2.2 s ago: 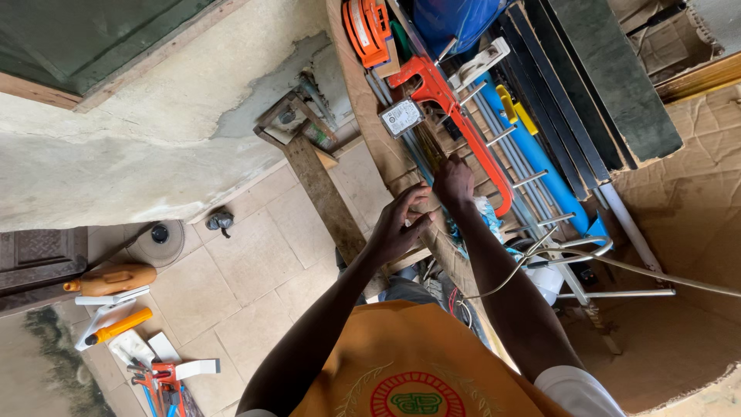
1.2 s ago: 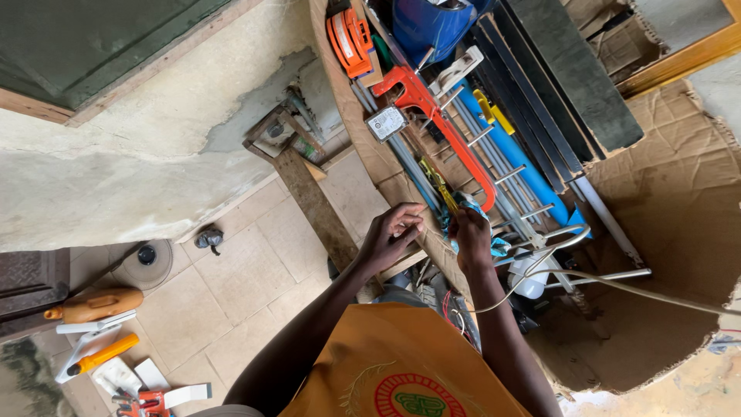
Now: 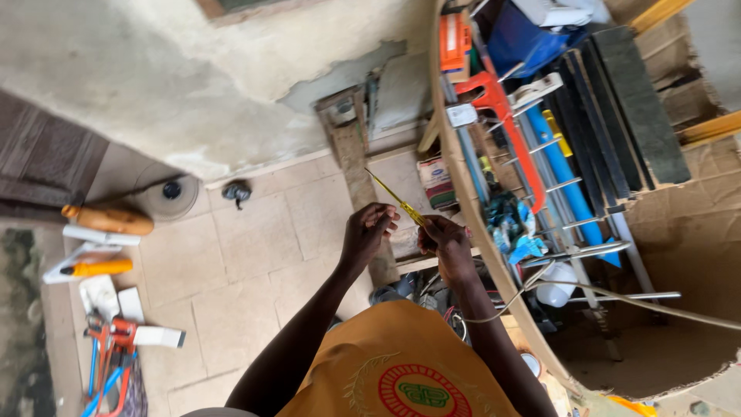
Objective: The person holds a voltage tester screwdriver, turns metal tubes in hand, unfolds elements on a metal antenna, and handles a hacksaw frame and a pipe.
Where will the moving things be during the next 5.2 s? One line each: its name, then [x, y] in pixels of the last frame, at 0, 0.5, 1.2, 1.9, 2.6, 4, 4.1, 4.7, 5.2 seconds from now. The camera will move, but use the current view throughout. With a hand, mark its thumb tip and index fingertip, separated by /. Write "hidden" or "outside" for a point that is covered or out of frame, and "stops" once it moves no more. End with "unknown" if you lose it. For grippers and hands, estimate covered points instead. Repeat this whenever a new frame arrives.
yellow voltage tester screwdriver: [401, 202] [277, 265] [101, 381] [24, 412] outside outside outside outside outside
left hand: [390, 212]/[395, 210] [278, 264]/[287, 258] [117, 368]/[129, 370] [53, 390]/[70, 388] outside/[9, 384] outside outside outside outside
right hand: [428, 220]/[417, 223] [330, 263]/[326, 269] [174, 346]/[178, 349] [90, 365]/[99, 364] [35, 360]/[46, 360] outside outside outside outside

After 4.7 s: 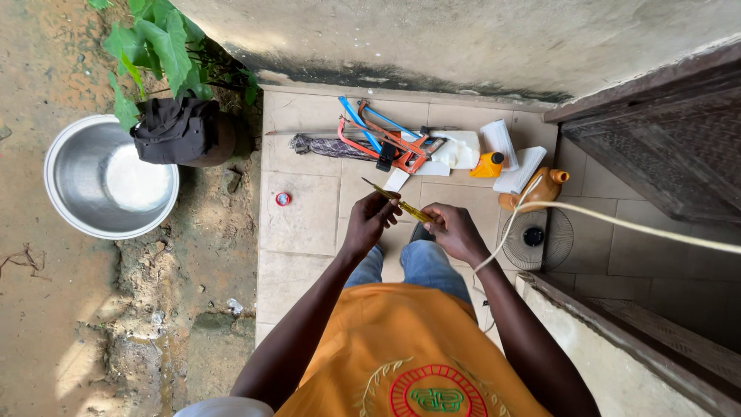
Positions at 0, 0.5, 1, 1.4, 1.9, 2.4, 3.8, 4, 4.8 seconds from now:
yellow voltage tester screwdriver: [399, 203] [426, 151] [423, 130] [418, 116] [433, 94] hidden hidden hidden hidden
left hand: [395, 201]/[399, 198] [382, 176]/[381, 172] [399, 154]/[398, 153] [393, 150]/[391, 150] [406, 157]/[405, 155] [408, 155]/[410, 152] [394, 134]/[397, 127] [390, 143]/[390, 138] [288, 233]/[290, 228]
right hand: [426, 227]/[423, 217] [426, 176]/[425, 177] [419, 148]/[417, 149] [413, 135]/[414, 134] [419, 158]/[418, 157] [427, 159]/[424, 157] [426, 135]/[421, 130] [419, 140]/[413, 135] [309, 213]/[304, 210]

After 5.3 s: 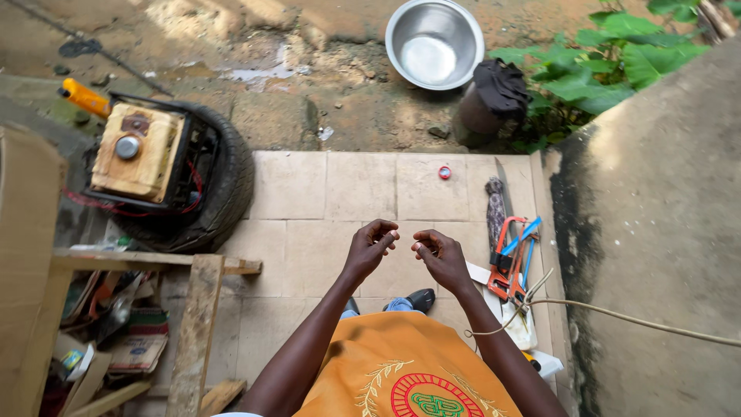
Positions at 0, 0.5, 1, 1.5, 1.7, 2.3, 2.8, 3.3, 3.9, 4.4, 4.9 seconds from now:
left hand: [395, 232]/[396, 228] [261, 215]/[263, 211] [173, 82]/[179, 82] [130, 35]/[135, 35] [117, 22]/[122, 23] [21, 3]/[29, 5] outside outside outside outside outside
right hand: [417, 244]/[415, 237] [284, 207]/[280, 205] [199, 79]/[200, 80] [148, 27]/[151, 29] [131, 14]/[135, 17] outside outside outside outside outside outside

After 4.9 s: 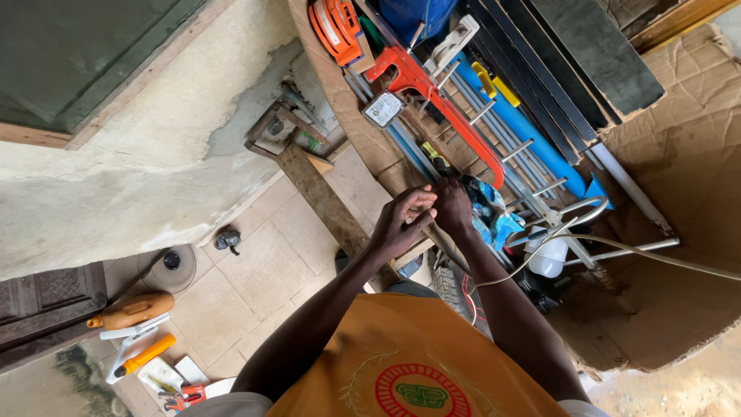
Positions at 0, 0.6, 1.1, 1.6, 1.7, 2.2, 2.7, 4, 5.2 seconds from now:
long thin grey metal tube: [428, 180] [429, 209] [349, 273] [206, 380] [174, 400] outside outside outside outside
left hand: [434, 212]/[434, 196] [427, 218]/[429, 206] [387, 233]/[390, 229] [321, 261]/[329, 257] [300, 263]/[310, 255] [250, 308]/[262, 301] [271, 368]/[281, 359] outside outside
right hand: [435, 202]/[438, 190] [436, 213]/[443, 218] [408, 248]/[416, 255] [339, 308]/[349, 307] [326, 315]/[336, 314] [304, 344]/[308, 334] [361, 369]/[359, 358] outside outside

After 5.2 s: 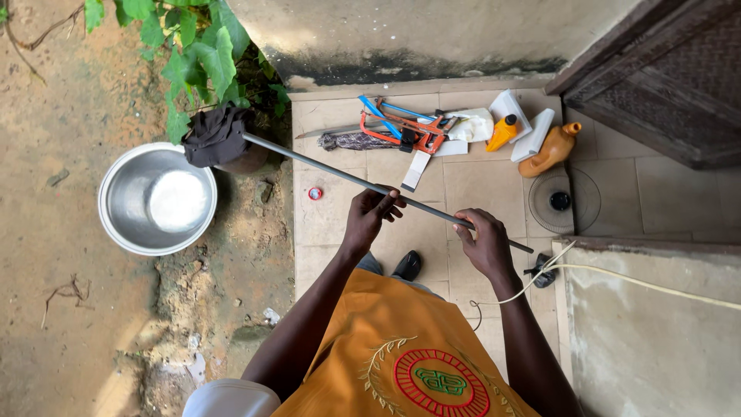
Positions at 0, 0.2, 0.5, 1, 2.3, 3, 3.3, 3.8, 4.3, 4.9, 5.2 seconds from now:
long thin grey metal tube: [388, 193] [379, 176] [388, 137] [389, 102] [379, 72] [360, 80] [387, 91] stops
left hand: [395, 192]/[399, 196] [382, 172]/[388, 178] [389, 130]/[394, 139] [383, 95]/[388, 106] [398, 104]/[400, 110] [387, 106]/[390, 111] [393, 95]/[396, 100] [388, 85]/[393, 91] [390, 68]/[395, 75] [404, 86]/[408, 93] [411, 103]/[415, 110]
right hand: [456, 227]/[459, 216] [462, 209]/[465, 198] [472, 171]/[476, 161] [490, 138]/[494, 134] [425, 104]/[420, 87] [422, 101]/[420, 89] [421, 109]/[420, 97] [408, 99]/[407, 93] [411, 86]/[410, 82] [437, 88]/[431, 87] [439, 96]/[433, 95]

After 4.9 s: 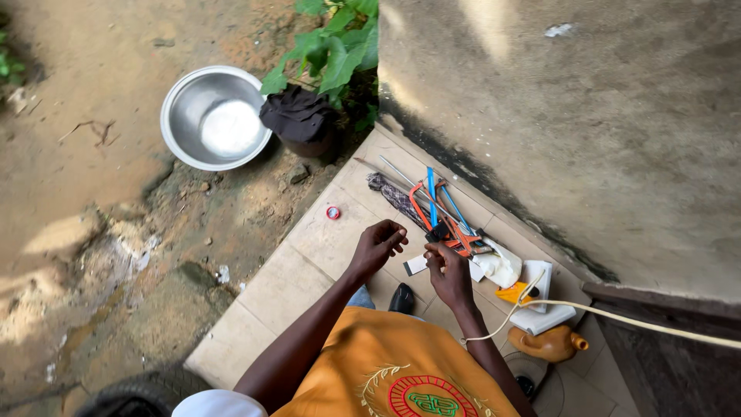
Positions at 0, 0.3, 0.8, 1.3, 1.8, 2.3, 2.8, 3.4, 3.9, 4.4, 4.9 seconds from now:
left hand: [403, 230]/[404, 234] [397, 248]/[398, 253] [354, 269]/[357, 268] [259, 307]/[267, 302] [130, 358]/[138, 350] outside outside outside outside outside outside
right hand: [428, 254]/[426, 246] [426, 262]/[423, 254] [381, 273]/[376, 266] [290, 301]/[285, 295] [153, 331]/[148, 329] outside outside outside outside outside outside

